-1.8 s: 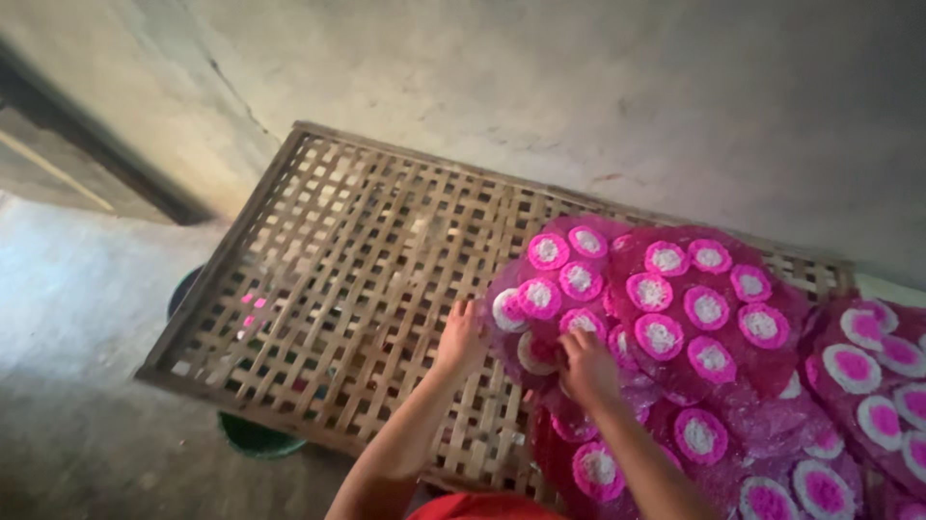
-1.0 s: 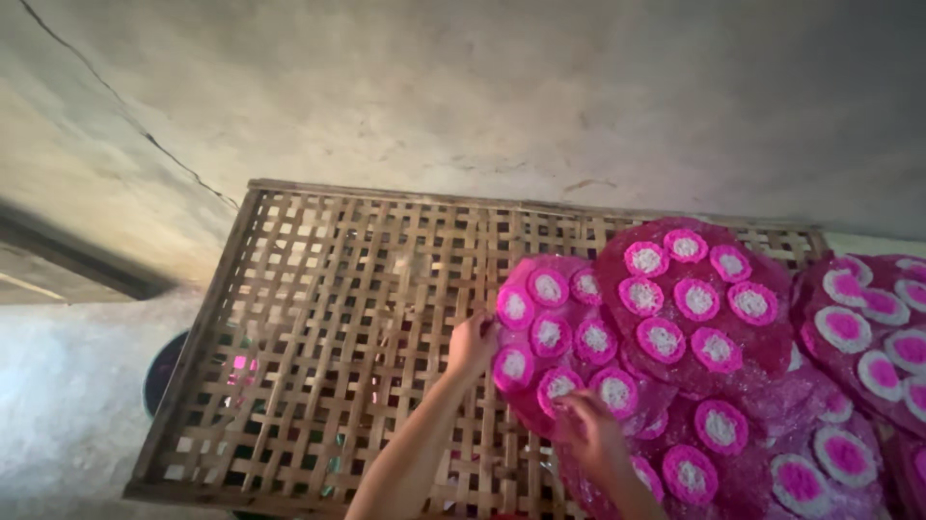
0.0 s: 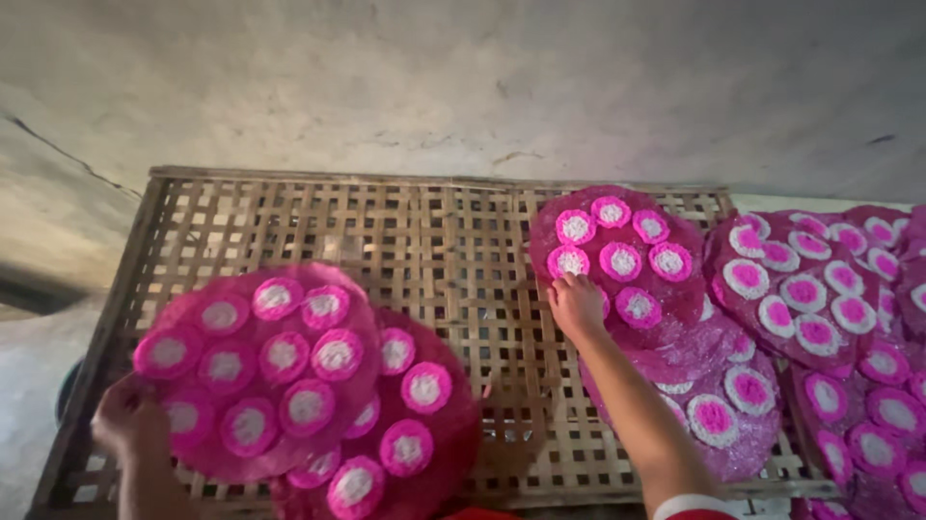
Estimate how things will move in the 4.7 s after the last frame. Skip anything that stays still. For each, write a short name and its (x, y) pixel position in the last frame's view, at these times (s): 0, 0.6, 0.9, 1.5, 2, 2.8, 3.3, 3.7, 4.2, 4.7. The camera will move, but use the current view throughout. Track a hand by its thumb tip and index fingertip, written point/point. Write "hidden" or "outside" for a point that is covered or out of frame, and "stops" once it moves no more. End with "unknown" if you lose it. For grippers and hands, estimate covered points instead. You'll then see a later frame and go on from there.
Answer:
pink plastic sheet of pink crackers: (260, 373) (245, 341) (272, 341) stops
dark pink sheet of eight pink crackers: (619, 263) (415, 354) (443, 345) (443, 345) (443, 345) hidden hidden hidden hidden hidden
dark pink sheet of white crackers: (793, 289) (793, 289) (793, 289) (821, 287) (833, 274) (412, 346) (399, 308) stops
round pink plastic sheet: hidden (690, 290) (683, 292) (658, 291) (658, 291) (658, 291) (683, 277) (706, 268) (694, 301) (673, 312)
left hand: (141, 392)/(144, 382) (314, 375)/(303, 346) (354, 355)/(332, 329) (771, 256)/(753, 236) (780, 234)/(765, 226) (498, 322)/(484, 305) (636, 280)/(618, 268) (673, 263)/(663, 248) (658, 305)/(635, 284) (646, 344)/(626, 323)
right hand: (548, 292)/(556, 284) (472, 358)/(466, 340) (743, 343)/(747, 333) (876, 326)/(883, 324) (904, 302)/(905, 282) (747, 288)/(754, 275) (783, 278)/(796, 273) (814, 263)/(813, 259) (797, 311)/(804, 312) (768, 324)/(771, 317)

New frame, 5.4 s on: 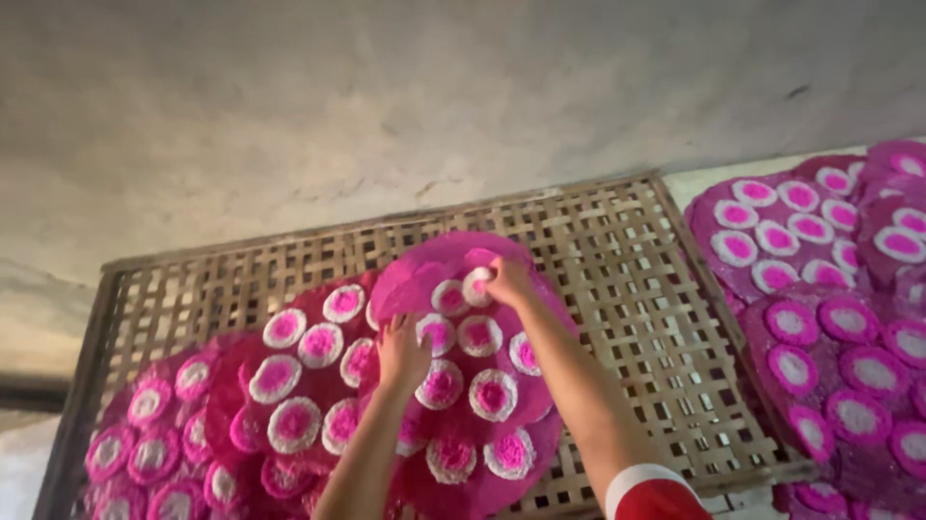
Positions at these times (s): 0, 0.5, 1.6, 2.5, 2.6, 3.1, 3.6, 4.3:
white cracker with pink center: (479, 286) (654, 194) (651, 183) stops
white cracker with pink center: (450, 298) (456, 289) (655, 211) (667, 210) stops
white cracker with pink center: (527, 352) (527, 352) (543, 357) (670, 245) (668, 241) (685, 242) stops
white cracker with pink center: (479, 335) (479, 335) (479, 335) (493, 334) (489, 337) (585, 303) (690, 275) (699, 277)
white cracker with pink center: (492, 394) (492, 394) (492, 394) (492, 394) (492, 394) (492, 394) (505, 410) (687, 315)
left hand: (428, 334)/(412, 311) (450, 288)/(435, 276) (552, 339)/(543, 312) (509, 313)/(497, 287) (496, 325)/(486, 300) (608, 310)/(596, 295) (514, 401)/(512, 375) (443, 339)/(434, 321)
right hand: (476, 283)/(489, 271) (646, 191)/(648, 186) (666, 207)/(670, 197) (680, 240)/(677, 240) (676, 236)/(678, 231) (640, 285)/(621, 287) (706, 273)/(715, 256) (699, 316)/(712, 298)

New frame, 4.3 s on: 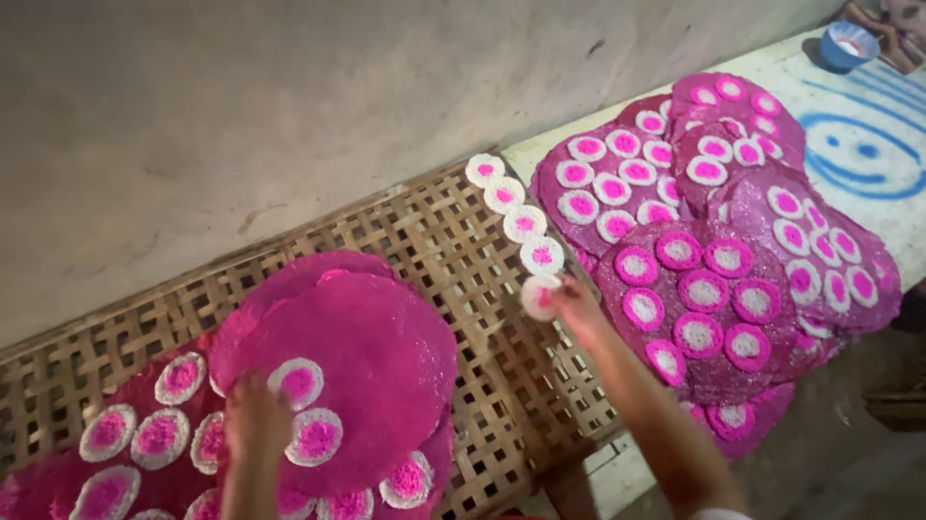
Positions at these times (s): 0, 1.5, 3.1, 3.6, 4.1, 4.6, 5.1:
round pink plastic sheet: (340, 376) (340, 376) hidden (106, 452) stops
white cracker with pink center: (541, 296) (566, 288) stops
white cracker with pink center: (295, 383) (585, 321) stops
white cracker with pink center: (313, 436) (375, 428) (611, 354) stops
pink cracker with white center: hidden hidden (388, 363) (584, 375) (631, 401) hidden hidden
pink cracker with white center: hidden hidden (386, 312) (386, 312) (387, 310) (460, 273) (442, 178)
left hand: (285, 395)/(272, 377) (390, 429)/(385, 418) unknown
right hand: (543, 300)/(553, 278) (534, 360)/(534, 336) (407, 360)/(406, 350) (591, 368)/(592, 356) (637, 390)/(660, 379) (469, 269)/(463, 268) (447, 170)/(444, 158)

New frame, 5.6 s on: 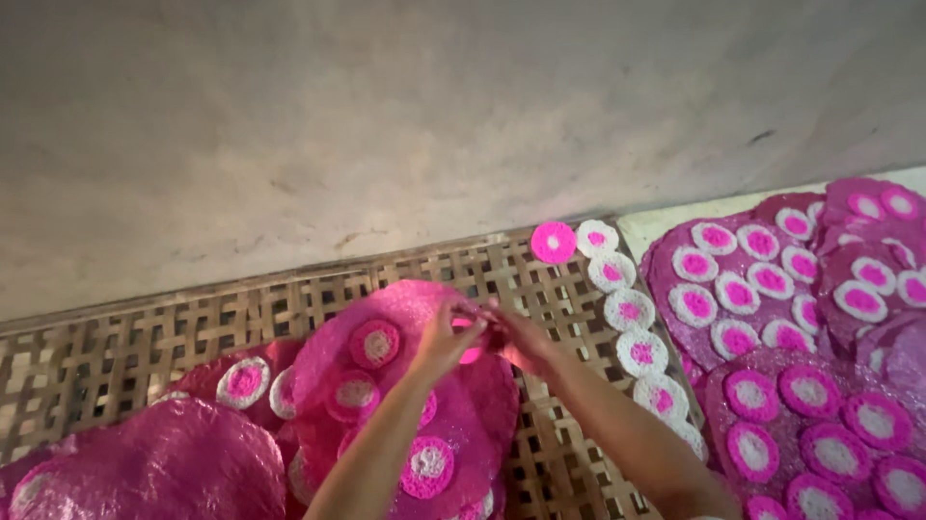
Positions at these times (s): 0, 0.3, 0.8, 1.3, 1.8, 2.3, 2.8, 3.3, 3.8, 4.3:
round pink plastic sheet: (408, 397) (406, 405) (408, 410) (442, 398) (447, 406) (446, 415) (430, 397) (433, 402) (441, 396) (419, 406)
pink cracker with white center: (467, 337) (549, 293) (572, 283) stops
pink cracker with white center: (375, 344) (380, 342) (386, 346) (479, 341) (577, 325) (585, 322) stops
pink cracker with white center: (354, 394) (354, 394) (354, 394) (354, 394) (354, 394) (354, 394) (523, 360) (590, 365) (598, 368) (598, 368)
pink cracker with white center: (422, 414) (422, 414) (422, 414) (422, 414) (422, 414) (422, 414) (422, 414) (422, 414) (500, 430) (608, 418)
left hand: (480, 321)/(468, 304) (388, 343)/(369, 320) (380, 348)/(356, 324) (439, 347)/(418, 322) (366, 369)/(356, 361) (371, 375)/(367, 368) (346, 375)/(344, 367) (351, 424)/(346, 420) (373, 429)/(375, 419) (374, 434)/(357, 438)
right hand: (494, 310)/(484, 322) (556, 288)/(559, 274) (535, 306)/(539, 281) (497, 330)/(490, 330) (582, 315)/(588, 305) (501, 344)/(509, 320) (529, 362)/(528, 351) (585, 370)/(593, 346) (511, 430)/(506, 425) (604, 409)/(616, 384)

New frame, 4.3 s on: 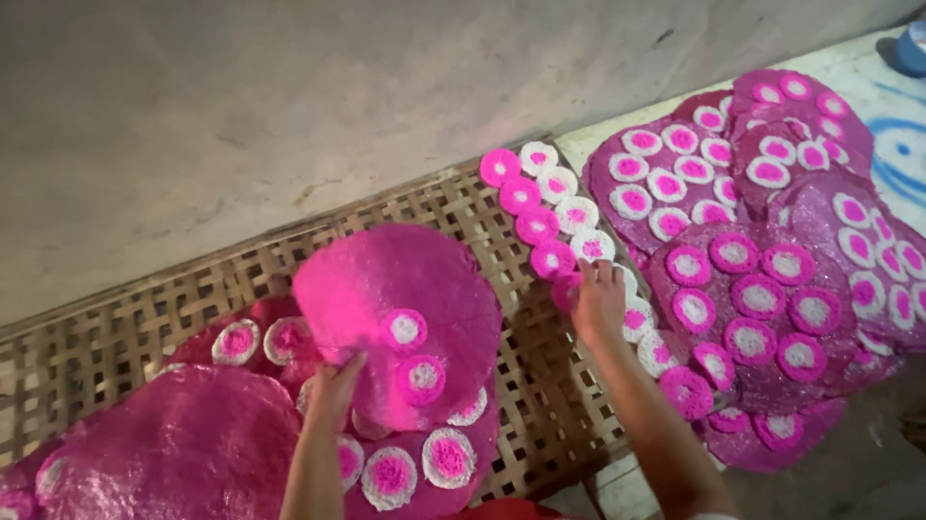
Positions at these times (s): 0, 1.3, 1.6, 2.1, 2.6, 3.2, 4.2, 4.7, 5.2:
round pink plastic sheet: (402, 325) (392, 314) (420, 335) (484, 338) (482, 342) (695, 242) (765, 264) stops
round pink plastic sheet: (412, 462) (412, 462) (412, 462) (412, 462) (412, 462) (412, 462) (412, 462) (412, 462) (384, 450)
pink cracker with white center: (421, 378) (420, 368) (478, 388) (618, 362) stops
white cracker with pink center: hidden hidden hidden (457, 454) (457, 454) (467, 406) (574, 415) (634, 413) (633, 419)
white cracker with pink center: hidden hidden hidden hidden hidden (429, 371) (429, 371) (425, 376) (466, 381)
left hand: (364, 353)/(350, 363) (420, 379)/(409, 363) (470, 413)/(443, 379) (437, 384)/(402, 346) (430, 364)/(418, 335) (462, 398)/(458, 366) (498, 409)/(482, 383) (416, 376)/(404, 360) (468, 398)/(454, 377)
right hand: (566, 290)/(573, 266) (526, 357)/(536, 339) (495, 388)/(486, 375) (625, 358)/(626, 349) (613, 370)/(635, 340) (768, 278)/(771, 270) (596, 409)/(587, 400) (637, 411)/(649, 391) (487, 380)/(474, 381)

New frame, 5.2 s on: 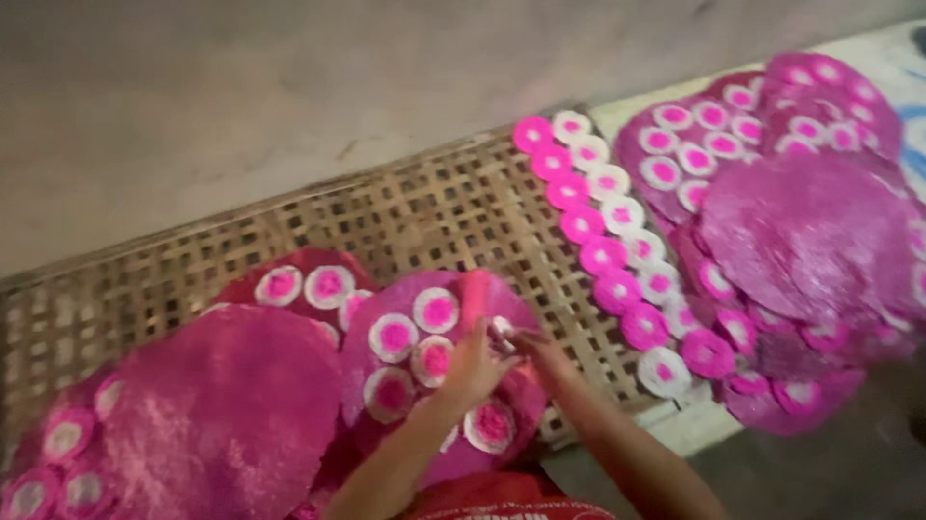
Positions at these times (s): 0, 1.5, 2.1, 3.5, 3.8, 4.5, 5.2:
round pink plastic sheet: (441, 376) (423, 325) (416, 330) (416, 330) (419, 322) (409, 336) (423, 316)
white cracker with pink center: (501, 334) (490, 147) stops
white cracker with pink center: (435, 311) (402, 243) (501, 181) (506, 172) stops
white cracker with pink center: (392, 337) (392, 337) (392, 337) (522, 212) (526, 203) stops
white cracker with pink center: (434, 360) (434, 360) (434, 360) (434, 360) (434, 360) (495, 274) (546, 236)
left hand: (503, 349)/(489, 330) (417, 276)/(384, 250) (344, 327)/(313, 311) (355, 325)/(333, 310) (333, 343)/(329, 337) (309, 343)/(305, 335) (373, 319)/(384, 317)
right hand: (519, 336)/(506, 338) (423, 257)/(420, 262) (512, 183)/(511, 166) (529, 210)/(532, 193) (467, 253)/(465, 243) (496, 282)/(495, 269) (467, 283)/(469, 276)

